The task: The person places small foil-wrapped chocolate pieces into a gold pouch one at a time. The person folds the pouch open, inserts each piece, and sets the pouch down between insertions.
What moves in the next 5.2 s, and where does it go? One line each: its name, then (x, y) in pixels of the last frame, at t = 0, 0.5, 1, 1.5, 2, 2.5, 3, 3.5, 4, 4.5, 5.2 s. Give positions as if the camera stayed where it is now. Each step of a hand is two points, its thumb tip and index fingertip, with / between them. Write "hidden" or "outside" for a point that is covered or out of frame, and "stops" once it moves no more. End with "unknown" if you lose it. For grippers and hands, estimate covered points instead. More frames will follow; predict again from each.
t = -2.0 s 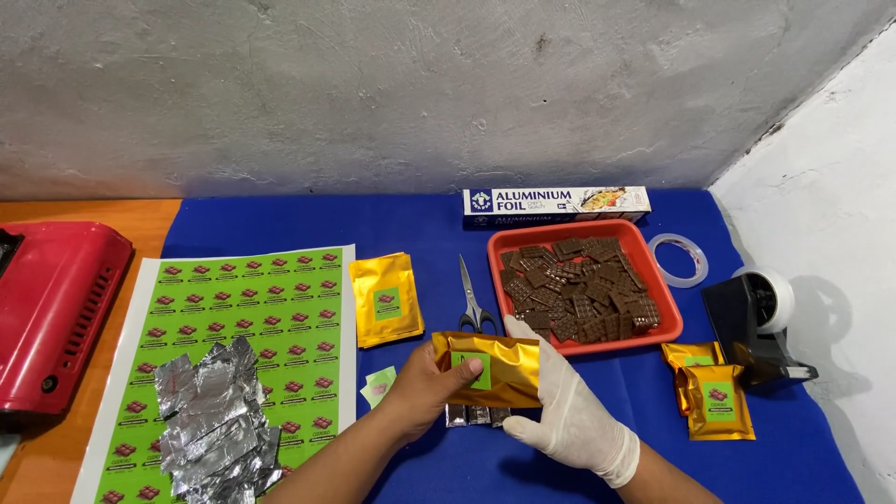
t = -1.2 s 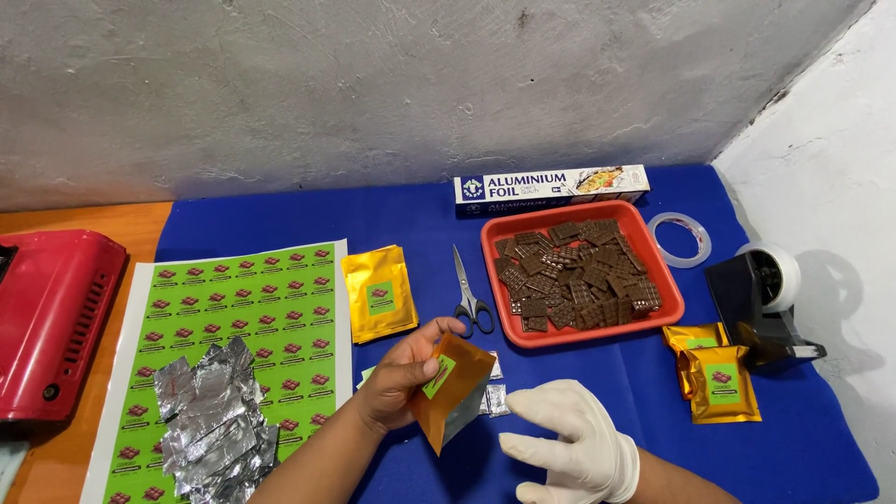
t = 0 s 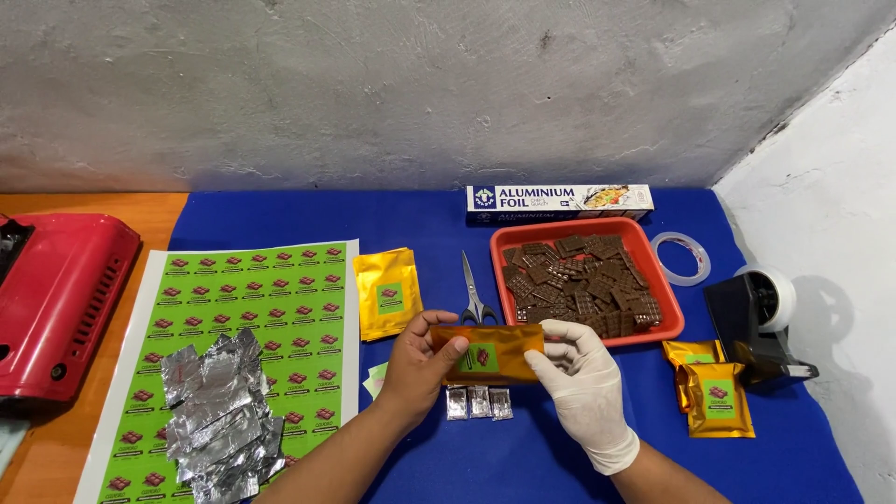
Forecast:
gold pouch with green label: (487, 354) (521, 380) (493, 336) (485, 350) (492, 360) (494, 360) (511, 347) (489, 368) (490, 366) (490, 370) (484, 366)
left hand: (466, 341)/(458, 321) (492, 395)/(493, 357) (484, 368)/(475, 335) (485, 367)/(476, 333) (490, 377)/(482, 338) (486, 373)/(476, 335) (476, 357)/(473, 344) (458, 343)/(470, 331) (460, 344)/(467, 332) (474, 363)/(466, 323) (478, 361)/(464, 327)
right hand: (529, 355)/(541, 325) (547, 347)/(564, 306) (512, 362)/(528, 303) (504, 373)/(517, 312) (504, 375)/(509, 320) (503, 376)/(513, 321) (512, 370)/(532, 331) (540, 387)/(524, 344) (528, 377)/(525, 334) (528, 380)/(525, 335) (526, 385)/(521, 332)

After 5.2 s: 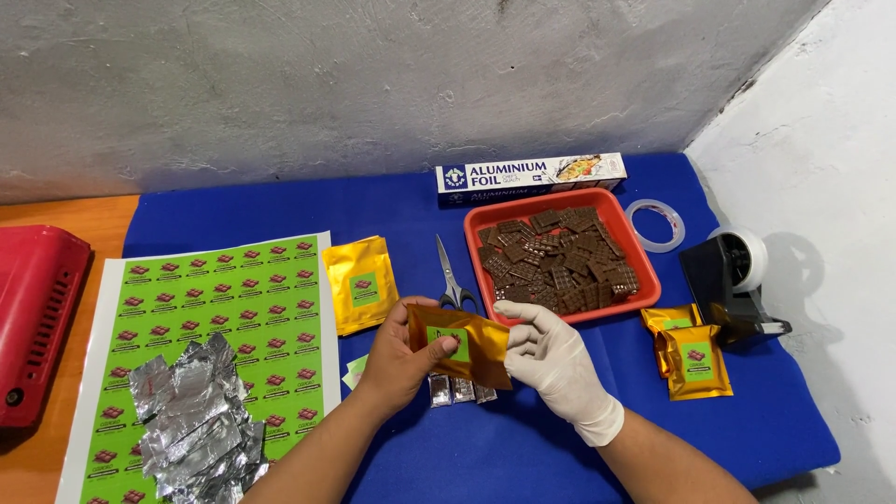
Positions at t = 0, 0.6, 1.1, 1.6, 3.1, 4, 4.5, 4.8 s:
gold pouch with green label: (461, 346) (466, 350) (470, 350) (421, 323) (437, 335) (446, 332) stops
small foil-wrapped chocolate piece: (484, 392) (484, 392) (484, 392) (481, 382) (484, 393) (509, 335) (508, 332) hidden
left hand: (454, 341)/(439, 308) (460, 345)/(444, 309) (454, 341)/(449, 312) (402, 310)/(405, 278) (419, 323)/(418, 277) (426, 321)/(417, 277) (431, 325)/(422, 279) (435, 324)/(424, 285)
right hand: (504, 360)/(496, 308) (492, 363)/(487, 311) (504, 352)/(489, 305) (484, 394)/(476, 378) (488, 407)/(497, 402) (512, 334)/(529, 340) (508, 333)/(523, 338) (494, 341)/(507, 342)

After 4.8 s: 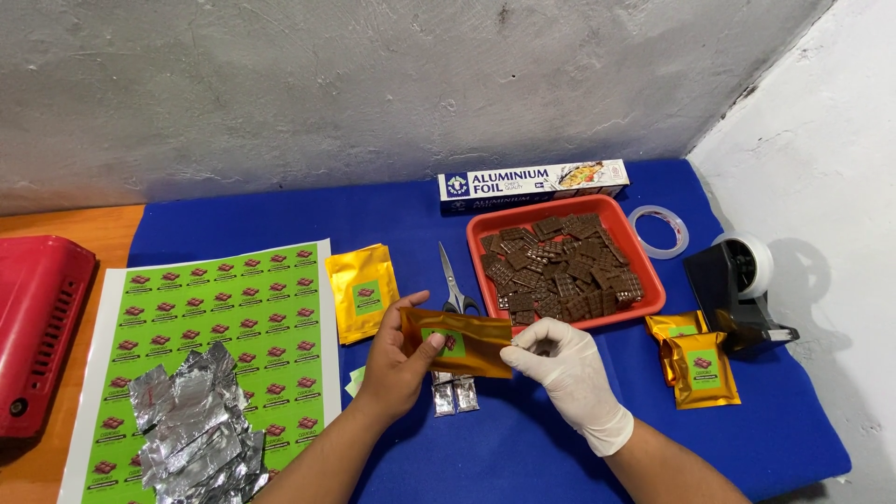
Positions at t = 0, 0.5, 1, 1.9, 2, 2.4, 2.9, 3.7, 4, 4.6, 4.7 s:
gold pouch with green label: (458, 343) (450, 335) (436, 376) (454, 367) (454, 369) (452, 370) (462, 349) (460, 342) (458, 343) (446, 334) (427, 321)
left hand: (442, 336)/(430, 297) (434, 333)/(423, 295) (428, 354)/(450, 312) (438, 350)/(445, 308) (440, 352)/(448, 310) (435, 353)/(454, 313) (445, 340)/(440, 307) (456, 358)/(432, 303) (454, 359)/(429, 304) (442, 348)/(422, 303) (427, 336)/(407, 292)
right hand: (501, 353)/(514, 354) (500, 358)/(495, 351) (499, 477)/(496, 434) (482, 446)/(494, 410) (482, 448)/(492, 414) (493, 471)/(488, 413) (488, 423)/(499, 377) (491, 361)/(477, 346) (493, 360)/(477, 355) (510, 347)/(491, 333) (508, 346)/(490, 331)

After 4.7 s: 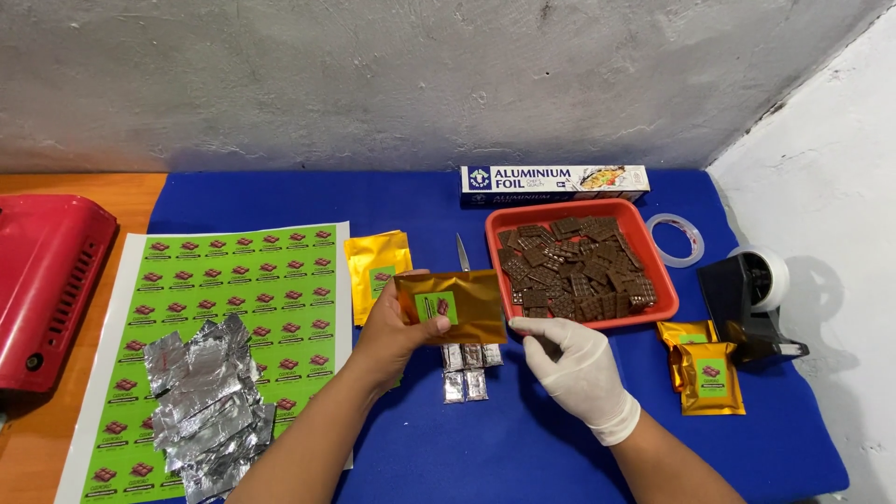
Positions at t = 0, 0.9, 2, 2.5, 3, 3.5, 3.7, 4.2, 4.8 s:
gold pouch with green label: (451, 308) (462, 331) (469, 332) (477, 337) (475, 338) (467, 340) (466, 345) (472, 350) (483, 347)
small foil-wrapped chocolate piece: (491, 354) hidden (531, 337) (533, 326) hidden hidden hidden hidden hidden
left hand: (452, 322)/(432, 279) (456, 349)/(463, 309) (465, 346)/(455, 309) (478, 353)/(475, 314) (470, 336)/(467, 310) (454, 312)/(462, 316) (453, 315)/(462, 323) (462, 325)/(469, 325) (474, 325)/(475, 332)
right hand: (529, 338)/(512, 322) (510, 365)/(512, 366) (535, 336)/(537, 340) (523, 336)/(515, 326) (531, 341)/(511, 329) (529, 361)/(525, 328) (533, 363)/(526, 336) (543, 351)/(534, 360) (503, 367)/(509, 362)

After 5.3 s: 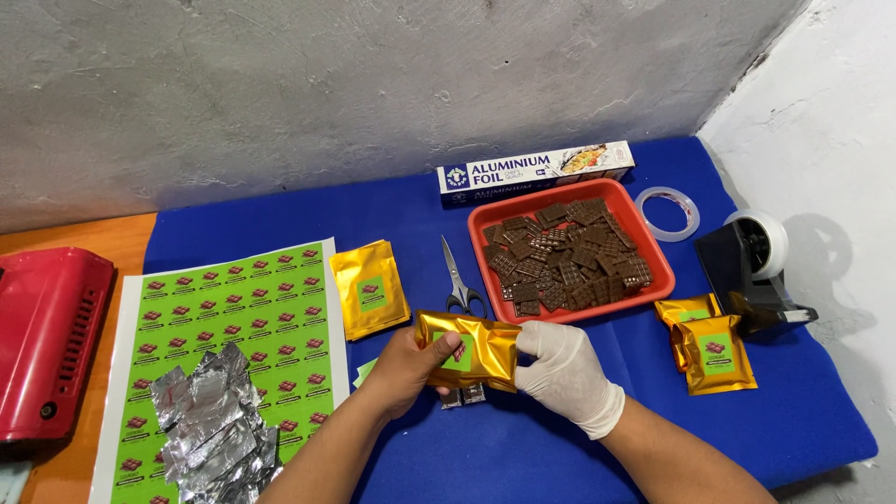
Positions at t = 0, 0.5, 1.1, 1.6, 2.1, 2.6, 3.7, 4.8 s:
gold pouch with green label: (468, 351) (468, 354) (465, 356) (465, 356) (458, 348) (457, 345) (429, 339) (447, 334)
left hand: (459, 335)/(468, 337) (460, 340)/(470, 345) (460, 341)/(475, 341) (459, 348)/(466, 331) (451, 340)/(462, 324) (448, 337)/(454, 322) (421, 335)/(428, 311) (438, 334)/(444, 320)
right hand: (493, 355)/(498, 349) (487, 362)/(488, 345) (486, 362)/(488, 345) (492, 362)/(482, 335) (502, 357)/(476, 336) (511, 345)/(496, 339) (543, 339)/(549, 367) (509, 347)/(528, 371)

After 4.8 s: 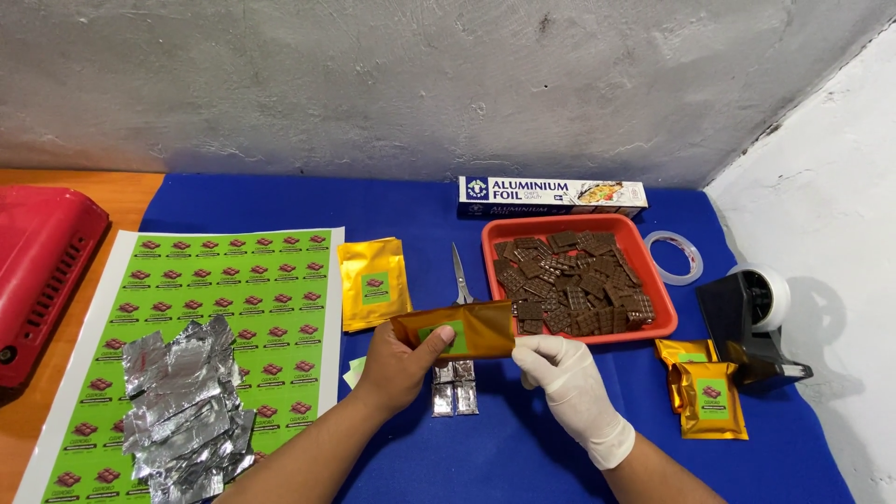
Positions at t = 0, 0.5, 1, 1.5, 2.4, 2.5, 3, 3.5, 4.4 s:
gold pouch with green label: (456, 332) (455, 334) (460, 339) (459, 347) (454, 374) (455, 375) (454, 376) (450, 373) (456, 365)
left hand: (449, 330)/(454, 318) (447, 325)/(455, 310) (453, 329)/(456, 314) (445, 328)/(448, 299) (449, 351)/(468, 317) (450, 351)/(469, 318) (450, 352)/(471, 321) (446, 349)/(469, 322) (445, 346)/(463, 306)
right hand: (513, 353)/(528, 378) (508, 363)/(505, 333) (502, 373)/(494, 352) (512, 387)/(509, 351) (463, 437)/(472, 399) (464, 434)/(481, 390) (457, 445)/(476, 392) (460, 448)/(492, 388) (505, 407)/(550, 343)

